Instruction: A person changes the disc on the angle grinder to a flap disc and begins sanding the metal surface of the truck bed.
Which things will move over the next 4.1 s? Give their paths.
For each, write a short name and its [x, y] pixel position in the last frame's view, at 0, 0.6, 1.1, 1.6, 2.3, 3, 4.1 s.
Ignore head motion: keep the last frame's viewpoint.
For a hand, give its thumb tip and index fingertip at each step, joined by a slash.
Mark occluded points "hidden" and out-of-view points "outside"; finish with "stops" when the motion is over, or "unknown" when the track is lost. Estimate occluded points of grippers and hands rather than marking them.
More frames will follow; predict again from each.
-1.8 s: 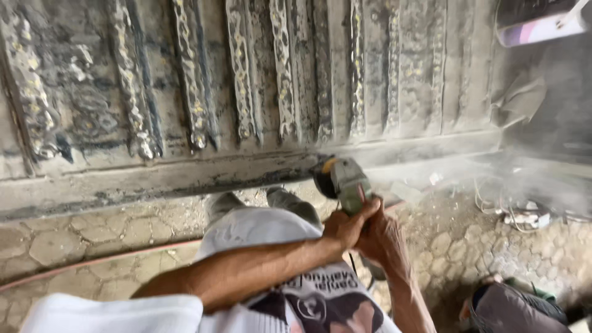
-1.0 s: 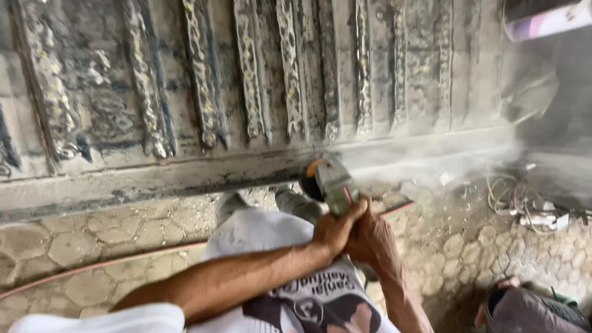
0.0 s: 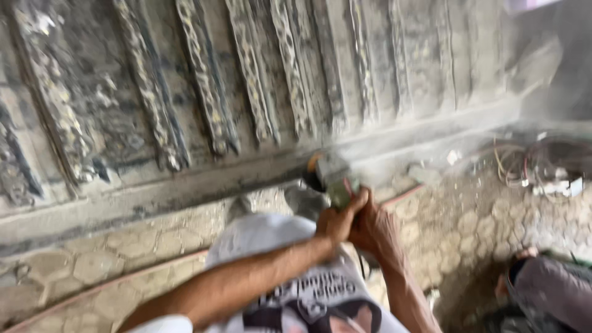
green and silver angle grinder: [337, 181] [339, 178] [319, 186] [327, 187] [322, 176] [327, 178] [346, 171]
left hand: [376, 192]/[350, 214] [374, 191]/[352, 212] [362, 200]/[343, 218] [360, 203]/[344, 221] [355, 188]/[347, 213] [355, 186]/[350, 213] [379, 182]/[368, 202]
right hand: [344, 222]/[359, 192] [349, 217]/[362, 197] [328, 229]/[341, 204] [335, 233]/[351, 206] [332, 202]/[346, 201] [343, 210]/[354, 203] [361, 215]/[373, 196]

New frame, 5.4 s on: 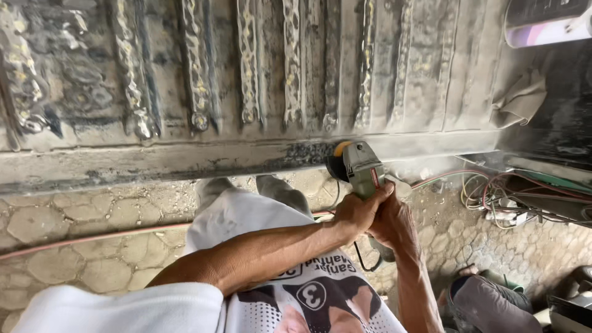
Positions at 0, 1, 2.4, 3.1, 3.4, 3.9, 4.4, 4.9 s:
green and silver angle grinder: [362, 168] [373, 170] [387, 172] [394, 176] [385, 173] [387, 170] [351, 179] [342, 176]
left hand: [401, 188]/[374, 204] [418, 183]/[390, 204] [439, 182]/[403, 202] [431, 191]/[409, 201] [427, 182]/[417, 195] [425, 170]/[421, 190] [387, 190]/[378, 204] [378, 181]/[369, 203]
right hand: [362, 214]/[377, 200] [386, 205]/[394, 188] [396, 212]/[405, 191] [406, 210]/[411, 197] [394, 215]/[404, 199] [392, 207]/[405, 175] [355, 221]/[373, 194] [354, 217]/[367, 207]

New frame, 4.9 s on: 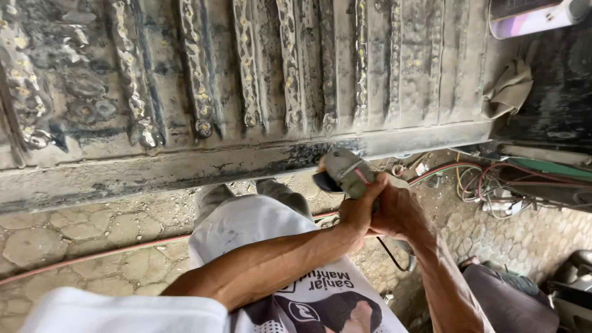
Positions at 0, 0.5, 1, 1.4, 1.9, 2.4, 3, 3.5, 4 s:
green and silver angle grinder: [350, 174] [326, 178] [313, 180] [309, 178] [297, 178] [308, 185] [345, 183] [320, 180] [255, 185]
left hand: [387, 175]/[377, 198] [365, 184]/[357, 203] [353, 191]/[346, 208] [348, 190]/[343, 208] [329, 191]/[329, 208] [339, 200]/[336, 217] [379, 205]/[366, 216] [359, 191]/[346, 202] [288, 199]/[289, 212]
right hand: [365, 212]/[376, 203] [334, 223]/[349, 213] [323, 218]/[341, 208] [318, 220]/[332, 208] [305, 222]/[322, 213] [313, 235]/[332, 219] [345, 234]/[364, 215] [325, 229]/[341, 216] [264, 237]/[284, 219]

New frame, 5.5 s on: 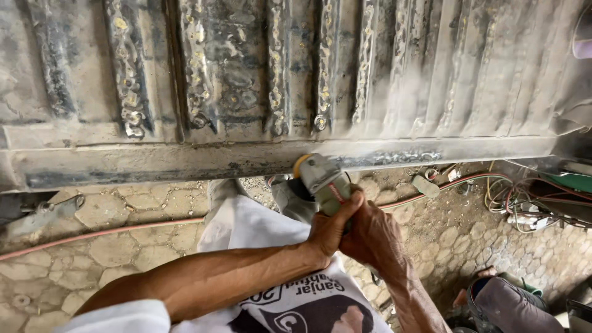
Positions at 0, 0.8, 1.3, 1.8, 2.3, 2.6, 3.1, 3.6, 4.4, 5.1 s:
green and silver angle grinder: [326, 183] [320, 181] [306, 183] [312, 189] [321, 185] [305, 182] [315, 176] [296, 177] [295, 172] [288, 172]
left hand: [370, 193]/[360, 208] [349, 202]/[348, 214] [336, 203]/[338, 206] [342, 207]/[345, 213] [349, 210]/[349, 216] [335, 203]/[336, 210] [341, 196]/[340, 212] [323, 195]/[325, 201] [322, 188]/[326, 198] [316, 183]/[316, 201]
right hand: [331, 226]/[347, 212] [328, 226]/[342, 201] [320, 223]/[330, 198] [329, 224]/[337, 203] [332, 231]/[344, 204] [314, 221]/[328, 197] [317, 220]/[335, 198] [306, 221]/[324, 190] [311, 215]/[320, 196] [301, 221]/[319, 183]

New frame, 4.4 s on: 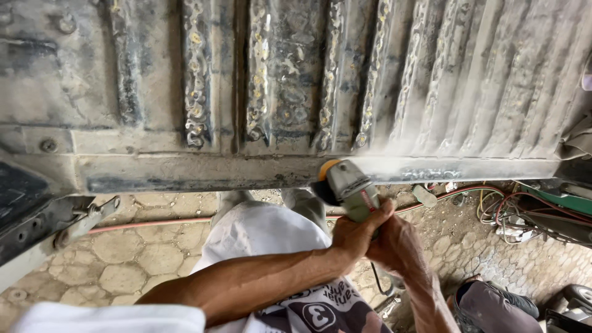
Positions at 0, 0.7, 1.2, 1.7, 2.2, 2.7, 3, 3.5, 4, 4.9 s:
green and silver angle grinder: [352, 189] [345, 188] [365, 187] [381, 187] [396, 187] [414, 186] [424, 185] [441, 184] [460, 183] [441, 187]
left hand: [390, 208]/[383, 215] [385, 204]/[376, 219] [408, 202]/[397, 212] [426, 200]/[415, 210] [443, 199]/[431, 213] [464, 197]/[450, 207] [476, 196]/[460, 204] [495, 194]/[477, 207] [510, 195]/[494, 209] [485, 200]/[476, 201]
right hand: [362, 229]/[370, 211] [353, 235]/[369, 200] [371, 235]/[382, 196] [391, 231]/[396, 204] [404, 228]/[413, 199] [421, 230]/[430, 201] [432, 227]/[437, 204] [451, 225]/[454, 209] [470, 219]/[473, 189] [458, 221]/[453, 193]

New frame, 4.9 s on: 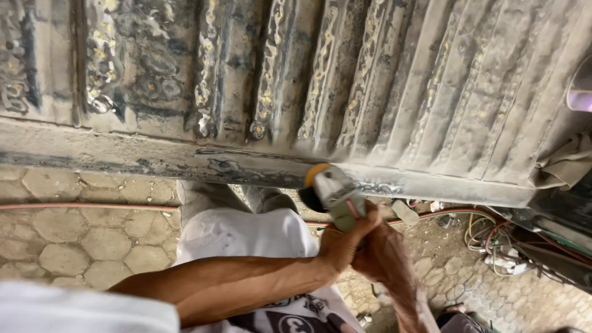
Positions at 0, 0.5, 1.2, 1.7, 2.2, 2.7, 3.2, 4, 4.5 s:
green and silver angle grinder: [338, 196] [319, 197] [325, 198] [317, 199] [303, 201] [307, 199] [295, 209] [297, 199] [285, 197]
left hand: [376, 218]/[372, 218] [356, 218]/[355, 218] [358, 222]/[357, 225] [347, 226]/[346, 227] [331, 230]/[332, 229] [331, 230]/[330, 231] [326, 242]/[317, 250] [327, 229]/[312, 242] [314, 225]/[301, 237]
right hand: [356, 241]/[357, 205] [337, 238]/[342, 207] [340, 244]/[348, 202] [332, 244]/[341, 207] [316, 242]/[328, 211] [309, 243]/[330, 212] [301, 256]/[316, 270] [293, 250]/[311, 245] [279, 248]/[296, 244]

